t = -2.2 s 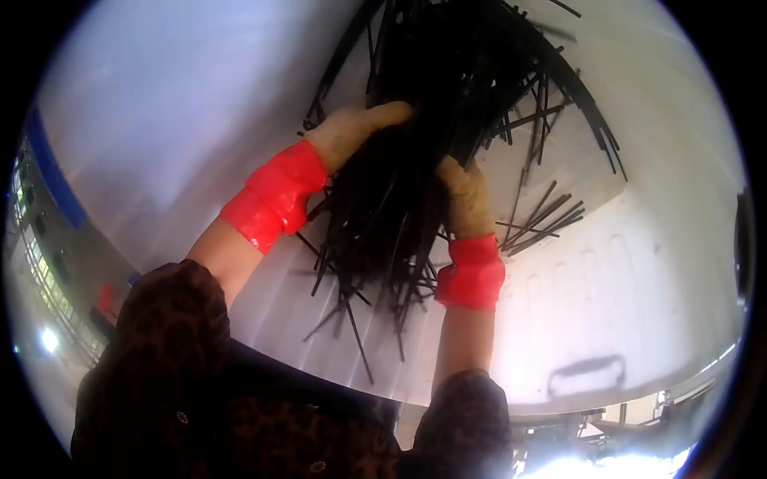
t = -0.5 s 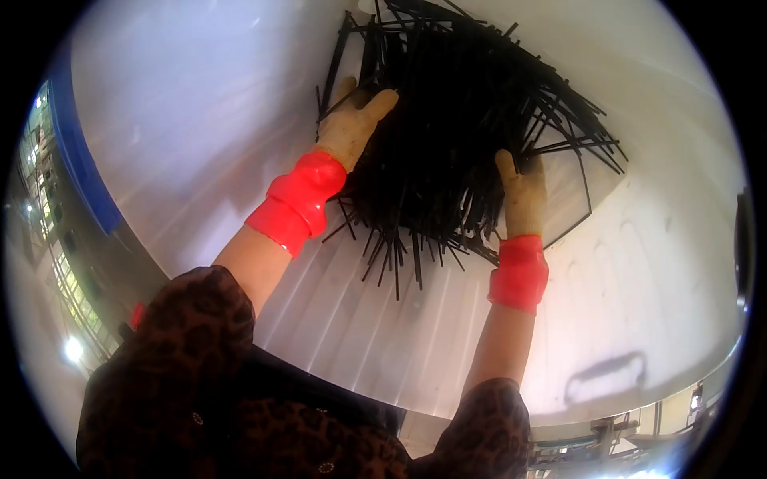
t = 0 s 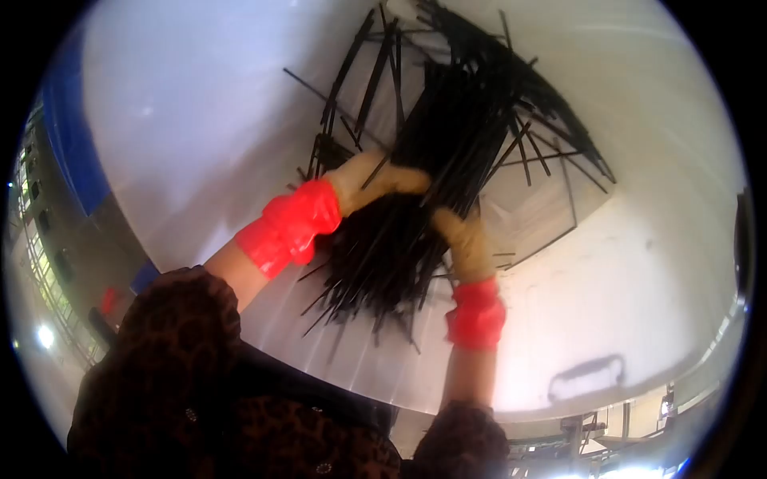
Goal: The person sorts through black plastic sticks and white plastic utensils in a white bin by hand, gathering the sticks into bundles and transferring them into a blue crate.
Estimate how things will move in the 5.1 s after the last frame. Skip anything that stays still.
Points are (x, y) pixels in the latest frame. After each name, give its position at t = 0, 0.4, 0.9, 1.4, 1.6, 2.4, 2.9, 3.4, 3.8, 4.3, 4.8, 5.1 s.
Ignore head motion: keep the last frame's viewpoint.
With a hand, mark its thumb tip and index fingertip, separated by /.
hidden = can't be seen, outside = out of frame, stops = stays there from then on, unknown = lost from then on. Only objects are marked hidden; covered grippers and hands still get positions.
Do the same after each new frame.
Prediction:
bundle of black sticks: (419, 192) (460, 189) (473, 219) (388, 321) (447, 235) (329, 357) outside outside hidden hidden hidden hidden
left hand: (407, 195)/(426, 194) (435, 177)/(454, 150) (440, 283)/(451, 216) (367, 404)/(392, 319) (422, 326)/(457, 284) (322, 392)/(340, 353) outside outside unknown
right hand: (438, 220)/(436, 200) (556, 219)/(496, 184) (467, 264)/(469, 243) (375, 364)/(390, 330) (492, 290)/(460, 245) (325, 395)/(345, 353) outside outside unknown

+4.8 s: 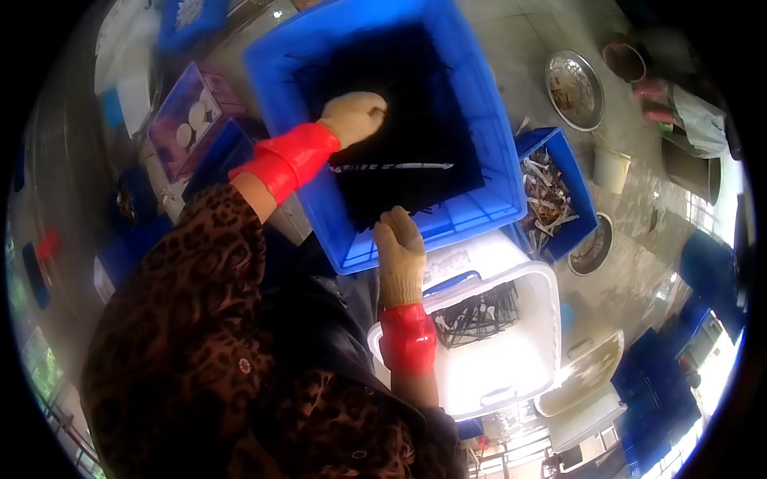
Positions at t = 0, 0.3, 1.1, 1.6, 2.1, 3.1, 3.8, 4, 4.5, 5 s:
white paper wrapper: (401, 166) (452, 173) outside outside (121, 421) hidden outside (222, 436) (217, 158) (547, 136)
single black stick: hidden hidden hidden hidden (226, 432) hidden (305, 476) (357, 393) (433, 245) hidden
left hand: (379, 121)/(382, 111) (446, 186)/(439, 174) (274, 433)/(275, 416) outside/(247, 469) (99, 359)/(123, 359) outside (250, 451)/(273, 436) (251, 391)/(265, 371) (196, 190)/(215, 189) (476, 157)/(491, 147)
right hand: (383, 235)/(390, 223) (395, 271)/(405, 256) (340, 463)/(311, 435) outside/(323, 455) (225, 429)/(232, 399) outside (264, 473)/(255, 424) (355, 440)/(324, 380) (555, 272)/(528, 261) (382, 254)/(405, 245)

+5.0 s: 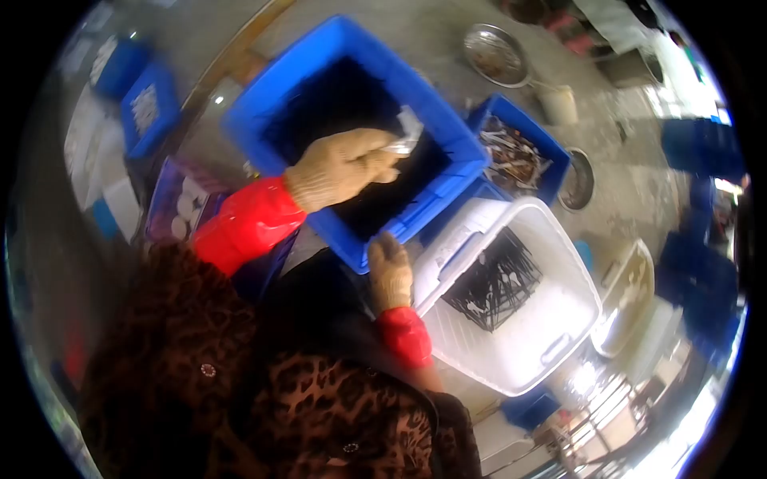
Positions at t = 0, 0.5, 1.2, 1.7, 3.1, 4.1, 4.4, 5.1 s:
white paper wrapper: hidden hidden (369, 172) (370, 161) (431, 299) (470, 311) (454, 269) (610, 215)
left hand: (391, 160)/(401, 150) (555, 162)/(553, 143) (356, 170)/(353, 168) (364, 175)/(360, 172) (475, 304)/(476, 292) (508, 272)/(514, 269) (499, 219)/(502, 226) (387, 185)/(380, 161)
right hand: (373, 253)/(389, 243) (459, 295)/(464, 287) (407, 258)/(411, 252) (399, 270)/(405, 265) (406, 382)/(389, 363) (449, 392)/(438, 375) (426, 350)/(416, 344) (613, 251)/(597, 255)

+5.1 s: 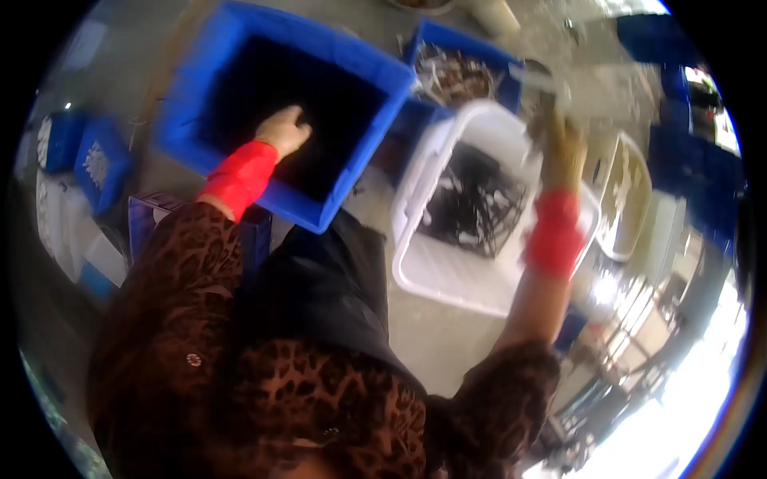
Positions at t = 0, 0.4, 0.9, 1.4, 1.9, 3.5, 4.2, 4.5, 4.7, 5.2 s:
bundle of black sticks: (470, 201) (470, 201) (470, 201) (472, 207) (459, 193) (472, 184) (481, 198) (491, 193) (490, 186) (556, 196)
left hand: (306, 130)/(295, 113) (433, 186)/(436, 181) (449, 229)/(441, 239) (438, 212)/(430, 224) (429, 206)/(428, 204) (478, 183)/(461, 171) (467, 182)/(449, 176) (485, 186)/(469, 175) (496, 185)/(481, 180) (559, 204)/(550, 194)
right hand: (552, 112)/(540, 126) (581, 173)/(575, 170) (523, 260)/(518, 264) (505, 219)/(509, 223) (470, 195)/(475, 184) (473, 189)/(472, 184) (509, 222)/(503, 222) (505, 206)/(499, 207) (497, 194)/(494, 191) (556, 205)/(548, 202)

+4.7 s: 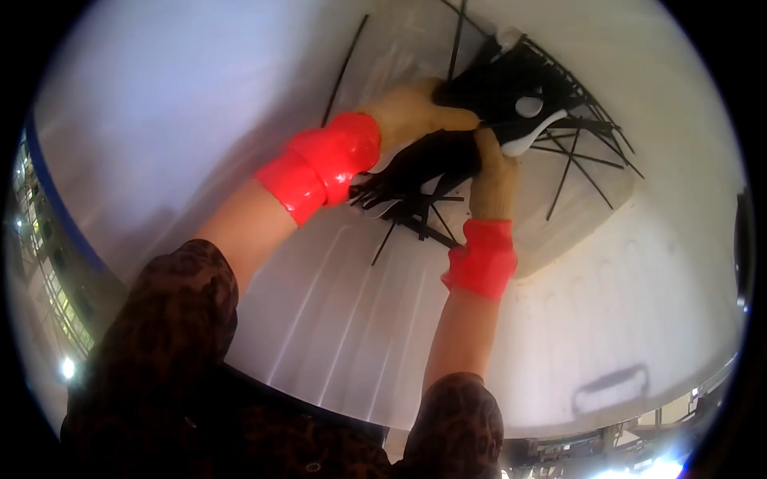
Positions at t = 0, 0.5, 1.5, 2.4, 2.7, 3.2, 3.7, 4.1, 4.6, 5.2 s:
bundle of black sticks: (467, 132) (644, 245) (434, 397) (592, 422) (684, 411) (459, 415) outside outside hidden (48, 118)
left hand: (480, 131)/(453, 111) (654, 293)/(647, 228) (436, 418)/(451, 348) unknown
right hand: (496, 157)/(498, 146) (647, 275)/(628, 247) (457, 413)/(460, 393) unknown

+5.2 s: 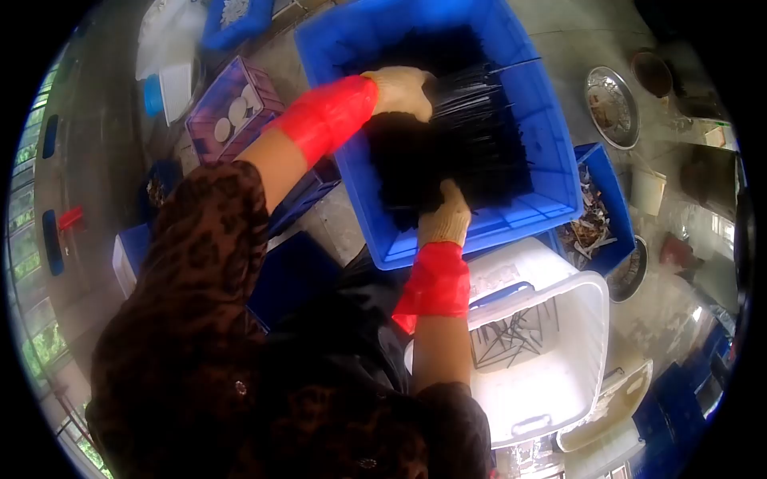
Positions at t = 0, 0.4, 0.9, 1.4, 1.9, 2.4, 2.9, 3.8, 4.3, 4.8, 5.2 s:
bunch of black sticks and white spoons: (509, 338) (509, 338) (509, 338) (509, 338) (509, 338) (509, 338) (509, 338) (514, 332) (516, 320) (530, 308) (525, 316)
white paper wrapper: hidden hidden hidden hidden (384, 135) (628, 178) hidden hidden hidden hidden hidden
left hand: (423, 117)/(428, 92) (395, 115)/(401, 111) (396, 126)/(400, 122) (378, 132)/(370, 127) (301, 155)/(294, 150) outside (651, 255)/(669, 216) (490, 329)/(475, 330) (517, 325)/(508, 321) (521, 289)/(517, 273) (510, 306)/(507, 290)
right hand: (429, 200)/(438, 188) (425, 198)/(425, 194) (450, 296)/(460, 289) (473, 324)/(476, 309) (475, 344)/(478, 326) (486, 358)/(490, 339) (490, 384)/(494, 372) (537, 361)/(544, 357) (491, 347)/(499, 343) (547, 333)/(557, 324) (536, 337)/(544, 331)

